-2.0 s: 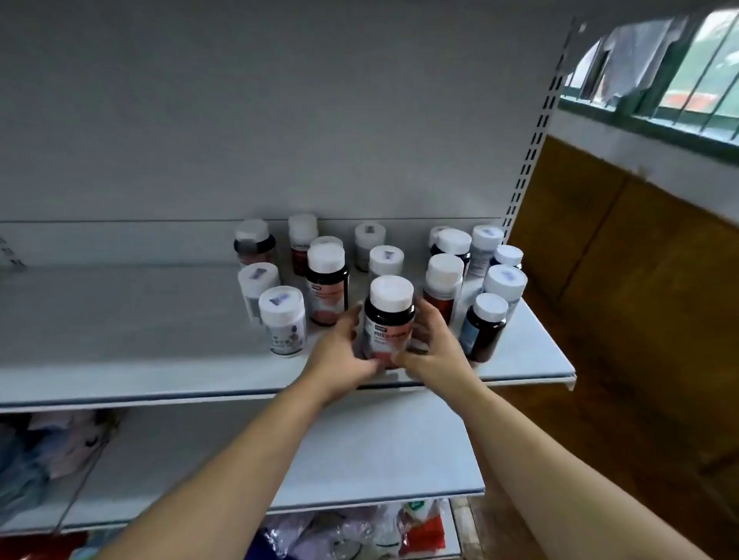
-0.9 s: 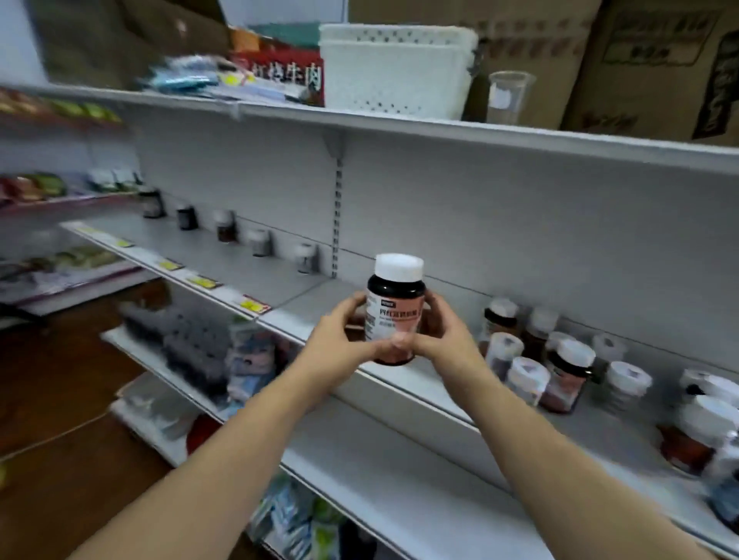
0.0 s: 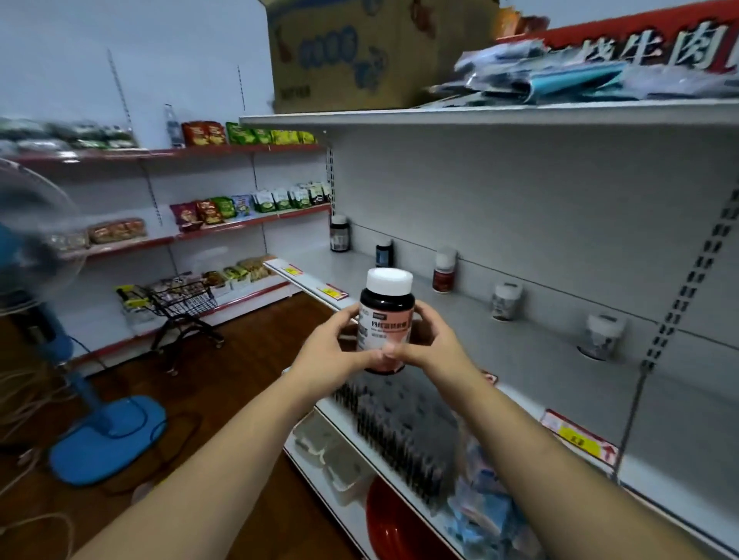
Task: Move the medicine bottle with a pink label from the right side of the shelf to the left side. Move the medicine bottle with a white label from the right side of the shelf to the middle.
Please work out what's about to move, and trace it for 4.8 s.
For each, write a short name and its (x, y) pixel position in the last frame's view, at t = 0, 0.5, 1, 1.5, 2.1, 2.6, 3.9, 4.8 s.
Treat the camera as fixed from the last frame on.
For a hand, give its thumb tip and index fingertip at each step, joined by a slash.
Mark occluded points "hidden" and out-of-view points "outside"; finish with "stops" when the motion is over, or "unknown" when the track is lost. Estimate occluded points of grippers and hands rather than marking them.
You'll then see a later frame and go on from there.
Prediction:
dark medicine bottle with pink label: (386, 320) (320, 248) (330, 234) (344, 243) (351, 238) stops
left hand: (387, 352)/(371, 302) (314, 265)/(314, 242) (323, 243)/(323, 230) (332, 247)/(340, 241) (335, 249)/(345, 241) (331, 240)/(339, 236) outside unknown
right hand: (380, 351)/(392, 301) (314, 268)/(328, 240) (321, 243)/(338, 227) (331, 249)/(354, 239) (340, 246)/(360, 239) (346, 244)/(364, 239) outside unknown

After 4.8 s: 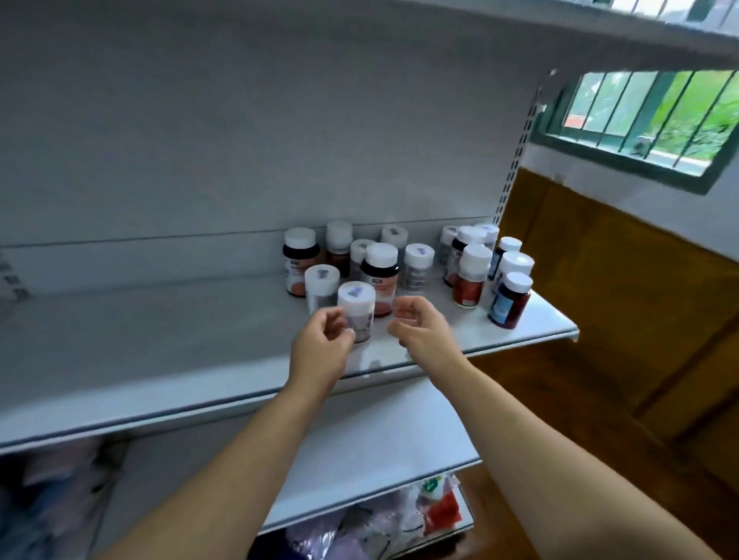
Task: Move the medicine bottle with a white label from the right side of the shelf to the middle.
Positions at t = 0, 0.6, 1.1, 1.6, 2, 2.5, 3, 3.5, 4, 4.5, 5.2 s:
white medicine bottle with white label: (356, 309) (361, 309) (386, 284) (369, 284) (188, 332) outside outside outside outside stops
left hand: (351, 331)/(349, 310) (357, 322)/(350, 303) (388, 320)/(371, 267) (378, 326)/(360, 275) (206, 394)/(162, 329) outside outside outside outside outside (249, 344)/(264, 311)
right hand: (390, 325)/(390, 304) (360, 322)/(362, 292) (392, 283)/(383, 272) (375, 278)/(368, 260) (212, 320)/(200, 309) outside outside outside outside outside/(6, 282) (293, 343)/(295, 321)

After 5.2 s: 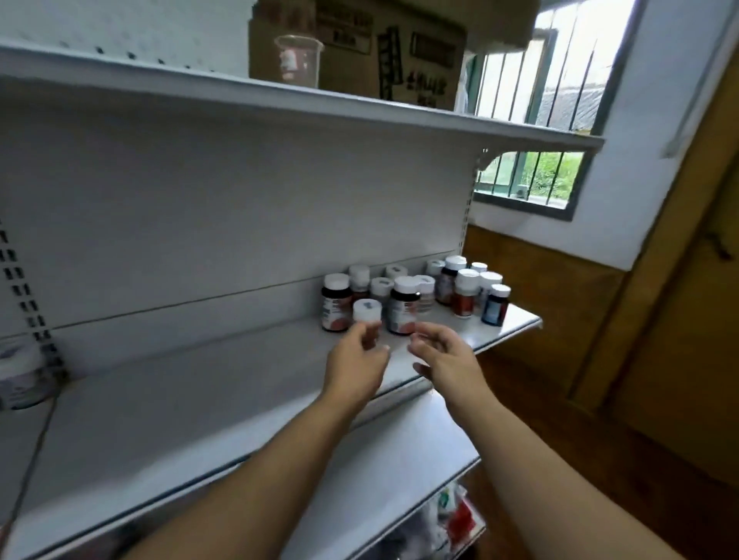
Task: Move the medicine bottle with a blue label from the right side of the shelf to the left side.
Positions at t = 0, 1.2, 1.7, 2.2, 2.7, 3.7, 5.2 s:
dark medicine bottle with blue label: (497, 305) (500, 304) (502, 295) (504, 290) (506, 285) (470, 329) hidden
left hand: (384, 350)/(384, 326) (498, 318)/(480, 304) (501, 308)/(488, 295) (506, 306)/(501, 287) (517, 300)/(502, 283) (477, 353)/(472, 330) unknown
right hand: (413, 343)/(409, 328) (503, 313)/(499, 293) (507, 296)/(505, 286) (507, 287)/(498, 276) (510, 285)/(495, 279) (476, 350)/(470, 310) unknown

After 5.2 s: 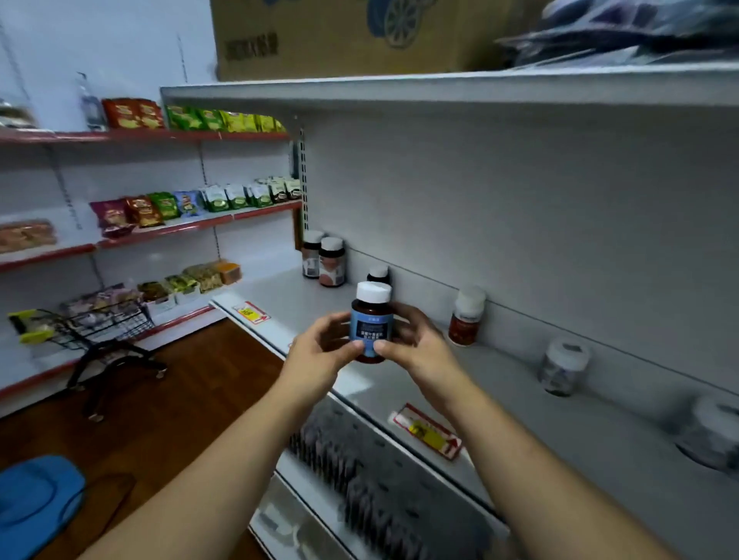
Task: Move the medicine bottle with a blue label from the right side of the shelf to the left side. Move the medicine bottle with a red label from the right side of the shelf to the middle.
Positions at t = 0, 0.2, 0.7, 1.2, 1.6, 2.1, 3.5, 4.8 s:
dark medicine bottle with blue label: (371, 322) (365, 302) (382, 301) (396, 291) stops
left hand: (363, 341)/(359, 313) (354, 316)/(355, 293) (365, 303)/(377, 293) (377, 303)/(388, 293) (375, 300)/(384, 293) (490, 320)/(508, 310) unknown
right hand: (373, 345)/(380, 305) (361, 317)/(371, 289) (374, 312)/(391, 296) (386, 302)/(406, 286) (389, 302)/(413, 287) (518, 338)/(556, 317) unknown

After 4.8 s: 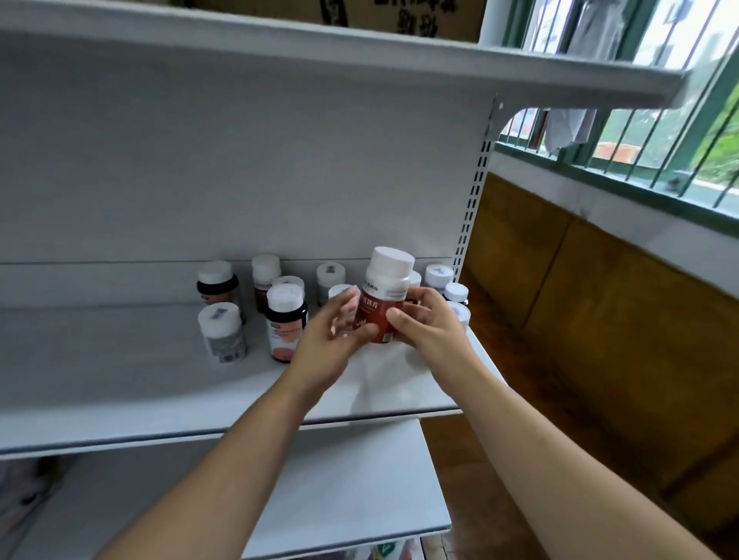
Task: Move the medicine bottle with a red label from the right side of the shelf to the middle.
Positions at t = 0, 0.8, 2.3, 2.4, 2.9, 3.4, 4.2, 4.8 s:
white medicine bottle with red label: (382, 294) (352, 300) outside outside outside outside outside outside
left hand: (375, 328)/(365, 293) (361, 333)/(337, 296) outside outside outside outside outside outside
right hand: (384, 313)/(392, 294) (364, 318)/(353, 299) outside outside outside outside outside outside

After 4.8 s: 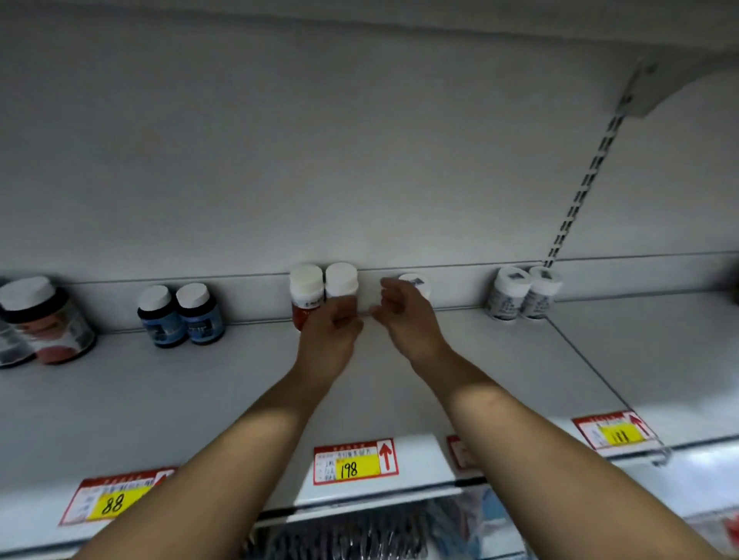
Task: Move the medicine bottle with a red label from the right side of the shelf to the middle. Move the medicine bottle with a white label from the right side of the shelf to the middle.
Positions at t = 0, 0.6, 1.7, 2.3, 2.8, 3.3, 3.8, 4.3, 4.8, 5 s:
left hand: (359, 322)/(364, 301) outside outside outside outside outside outside outside outside outside
right hand: (370, 310)/(379, 283) outside outside outside outside outside outside outside outside outside

